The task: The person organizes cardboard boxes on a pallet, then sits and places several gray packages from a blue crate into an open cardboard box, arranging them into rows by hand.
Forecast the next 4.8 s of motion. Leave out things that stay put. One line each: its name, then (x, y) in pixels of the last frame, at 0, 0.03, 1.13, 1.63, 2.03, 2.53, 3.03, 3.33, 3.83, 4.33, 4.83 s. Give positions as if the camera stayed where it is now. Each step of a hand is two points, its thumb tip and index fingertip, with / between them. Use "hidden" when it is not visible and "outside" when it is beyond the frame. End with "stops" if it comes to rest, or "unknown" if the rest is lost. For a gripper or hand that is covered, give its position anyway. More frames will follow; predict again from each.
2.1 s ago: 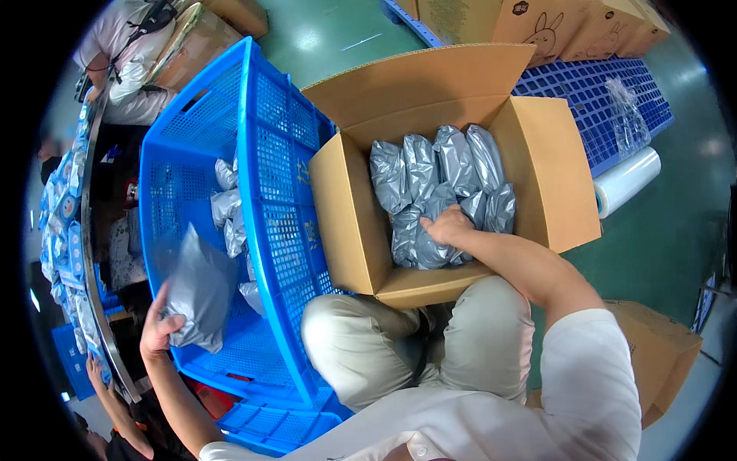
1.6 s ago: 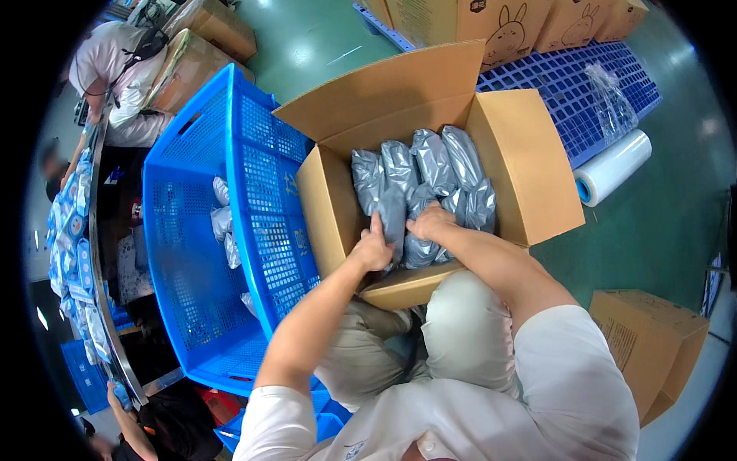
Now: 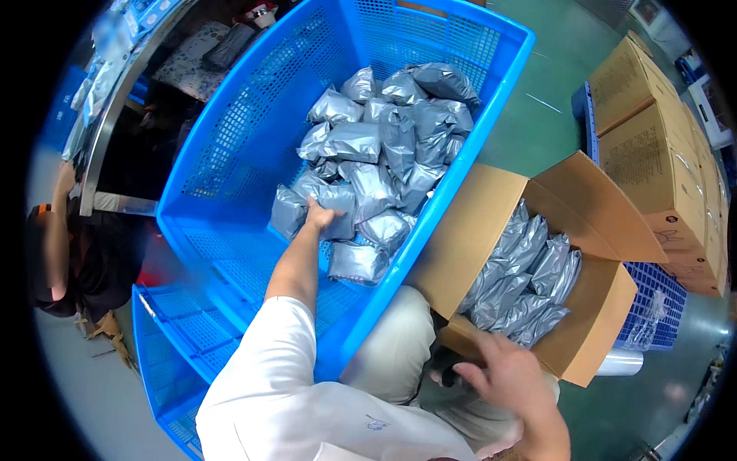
gray plastic package: (334, 211) (335, 211) (291, 201) (511, 312) (564, 296) (567, 295) (525, 309) (530, 311) (595, 284) (580, 282) (584, 285)
gray plastic package: hidden hidden hidden hidden (335, 244) (323, 203) (299, 110) (424, 295) (576, 270) (553, 269) (565, 266)
left hand: (334, 215)/(301, 197) (340, 214)/(303, 196) (290, 184)/(284, 167) (398, 218)/(409, 219) (354, 235)/(339, 208) (396, 156)/(388, 146) (233, 65)/(236, 61) (386, 110)/(389, 89) (583, 243)/(572, 220) (570, 250)/(554, 232) (560, 240)/(551, 225)
right hand: (460, 367)/(478, 339) (455, 369)/(473, 341) (452, 306)/(466, 289) (513, 355)/(501, 295) (593, 304)/(568, 284) (587, 299)/(566, 282) (526, 319)/(519, 305) (518, 333)/(539, 304) (573, 296)/(604, 289) (556, 297)/(577, 286) (540, 294)/(558, 273)

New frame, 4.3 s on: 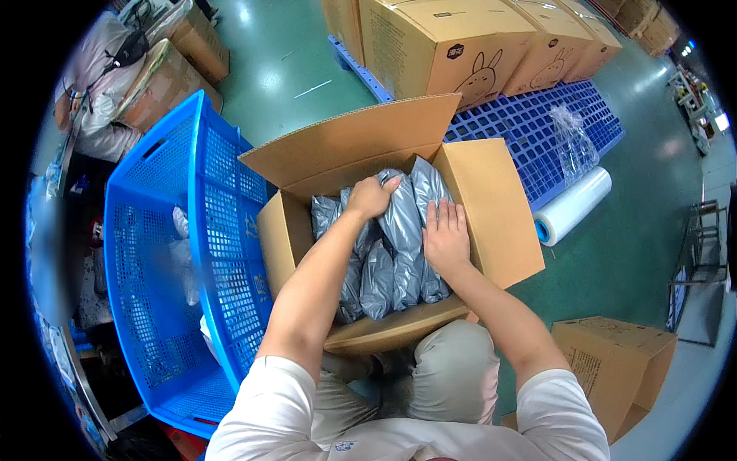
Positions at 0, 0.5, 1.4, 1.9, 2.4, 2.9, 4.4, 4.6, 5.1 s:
gray plastic package: hidden hidden (260, 325) (166, 324) (322, 268) (360, 248) (348, 302) (343, 258) (365, 198)
gray plastic package: hidden hidden hidden hidden hidden hidden (217, 330) (178, 319) (294, 207)
left hand: (398, 183)/(378, 183) (369, 191)/(359, 185) (263, 314)/(264, 327) (156, 347)/(161, 305) (217, 321)/(203, 307) (234, 322)/(220, 312) (243, 330)/(234, 322) (183, 339)/(166, 330) (312, 250)/(266, 203)
right hand: (426, 230)/(434, 202) (412, 240)/(407, 212) (345, 350)/(342, 322) (275, 367)/(269, 316) (387, 290)/(375, 268) (406, 273)/(410, 253) (357, 305)/(375, 291) (354, 278)/(385, 233) (364, 231)/(389, 188)

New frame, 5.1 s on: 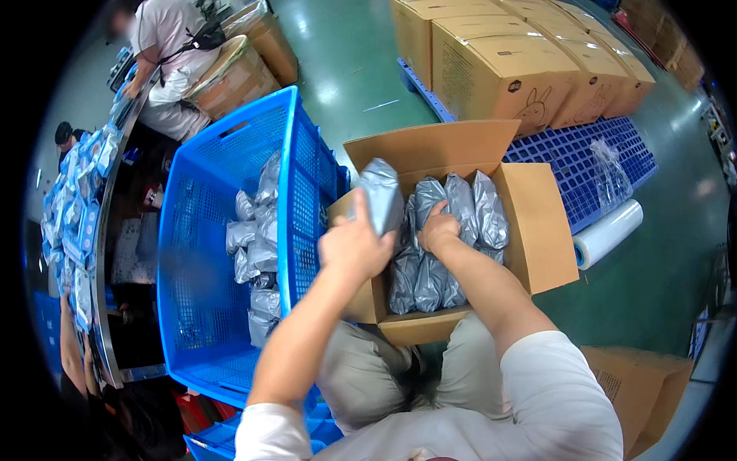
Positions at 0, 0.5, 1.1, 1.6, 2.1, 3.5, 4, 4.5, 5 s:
gray plastic package: (379, 198) (393, 221) stops
gray plastic package: hidden hidden hidden (289, 293) (270, 293) (505, 252) (499, 278) (494, 271) (492, 260)
gray plastic package: hidden hidden hidden hidden hidden (267, 311) (291, 264) (458, 270) (460, 274)
left hand: (389, 236)/(353, 193) (396, 230)/(384, 213) (261, 291)/(258, 293) (295, 296)/(286, 301) (256, 279)/(278, 296) (275, 296)/(260, 284) (274, 271)/(280, 250) (459, 255)/(462, 261) (462, 265)/(446, 265)
right hand: (424, 235)/(449, 200) (425, 252)/(438, 208) (389, 378)/(389, 348) (398, 343)/(413, 323) (371, 326)/(382, 309) (496, 252)/(522, 237) (493, 262)/(506, 267) (492, 254)/(503, 250) (480, 271)/(503, 258)

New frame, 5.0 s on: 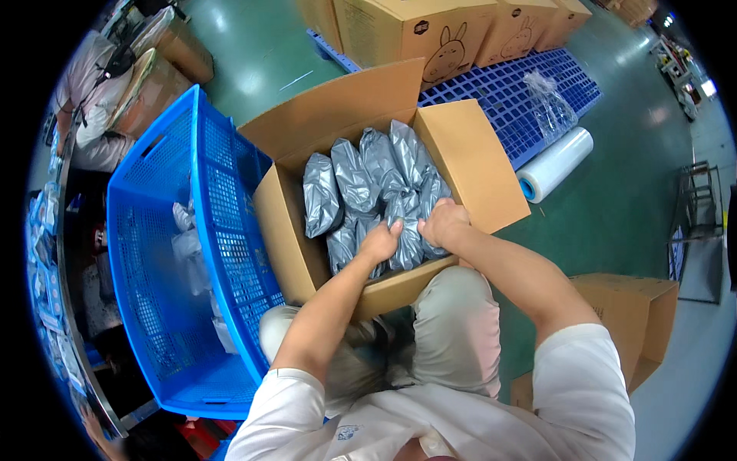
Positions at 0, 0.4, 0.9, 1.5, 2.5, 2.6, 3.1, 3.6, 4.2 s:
gray plastic package: (435, 210) (424, 199) (436, 221) stops
gray plastic package: hidden hidden (233, 247) (234, 242) (427, 183) (411, 196) (386, 241) (373, 235) (383, 234)
gray plastic package: hidden hidden hidden (198, 225) (225, 217) (214, 232) (185, 236) (290, 239) (352, 252)
left hand: (401, 222)/(387, 224) (374, 225)/(362, 221) (246, 322)/(245, 325) (224, 250)/(239, 254) (215, 214)/(233, 228) (204, 221)/(218, 237) (170, 236)/(184, 232) (274, 240)/(281, 219) (358, 253)/(330, 251)
right hand: (422, 224)/(446, 206) (395, 232)/(420, 225) (344, 326)/(351, 302) (347, 304)/(354, 281) (430, 196)/(452, 187) (411, 200)/(442, 180) (376, 234)/(414, 216) (364, 248)/(397, 213) (388, 260)/(397, 224)

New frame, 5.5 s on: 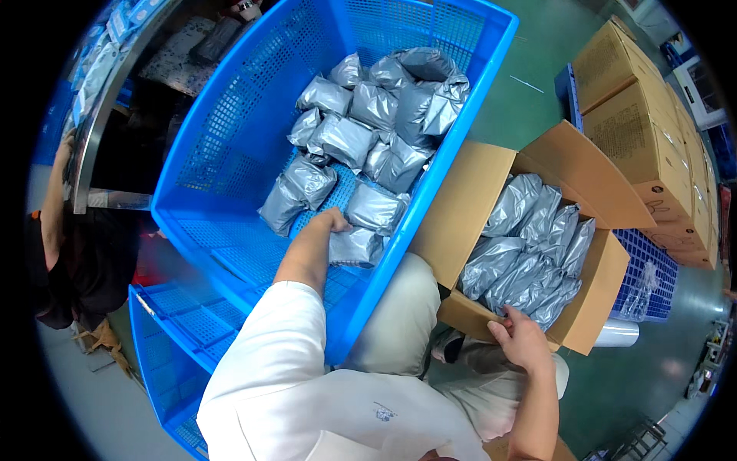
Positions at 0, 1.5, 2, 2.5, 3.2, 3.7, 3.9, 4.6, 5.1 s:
gray plastic package: (355, 245) (397, 214) (622, 242) (575, 237) (598, 253) stops
gray plastic package: hidden hidden hidden (294, 178) (360, 112) (618, 160) (580, 228) (561, 216) (559, 234)
left hand: (351, 227)/(337, 213) (322, 190)/(293, 203) (533, 193)/(501, 199) (338, 175)/(321, 165) (348, 111)/(352, 117) (531, 218)/(528, 215) (521, 256)/(524, 240) (399, 121)/(402, 126) (360, 165)/(357, 167)
right hand: (493, 327)/(507, 312) (476, 347)/(522, 290) (587, 269)/(626, 269) (569, 288)/(593, 280) (552, 307)/(561, 296) (620, 254)/(615, 217) (578, 264)/(581, 264) (562, 211)/(605, 201) (564, 211)/(574, 200)

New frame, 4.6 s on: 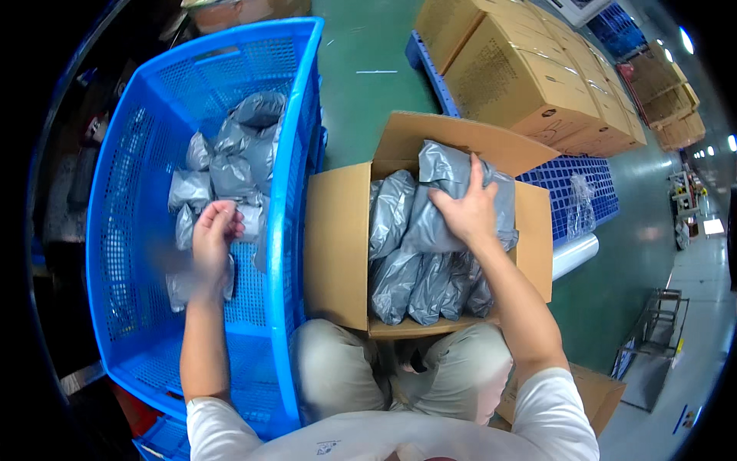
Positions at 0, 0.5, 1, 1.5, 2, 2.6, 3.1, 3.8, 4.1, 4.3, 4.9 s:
gray plastic package: (442, 198) (451, 214) (450, 205) (460, 209) stops
gray plastic package: (278, 249) (278, 249) (284, 246) (219, 205) (410, 207) stops
gray plastic package: (184, 288) (184, 288) (184, 288) (184, 288) (184, 288) (193, 280) (201, 246) (519, 260) (497, 281) (505, 277) (496, 275)
left hand: (232, 203)/(238, 204) (240, 242)/(240, 245) (288, 271)/(261, 234) (213, 216)/(190, 203) (310, 197)/(291, 149) (209, 275)/(198, 315) (192, 239)/(203, 231) (328, 300)/(319, 218) (198, 190)/(197, 179) (210, 215)/(209, 215) (252, 262)/(249, 256)
right hand: (439, 194)/(484, 157) (446, 189)/(450, 173) (424, 235)/(426, 217) (379, 317)/(380, 262) (434, 223)/(461, 198) (423, 254)/(435, 216) (420, 269)/(427, 237) (524, 295)/(541, 259) (493, 299)/(522, 265) (490, 284)/(511, 254) (507, 277)/(514, 259)

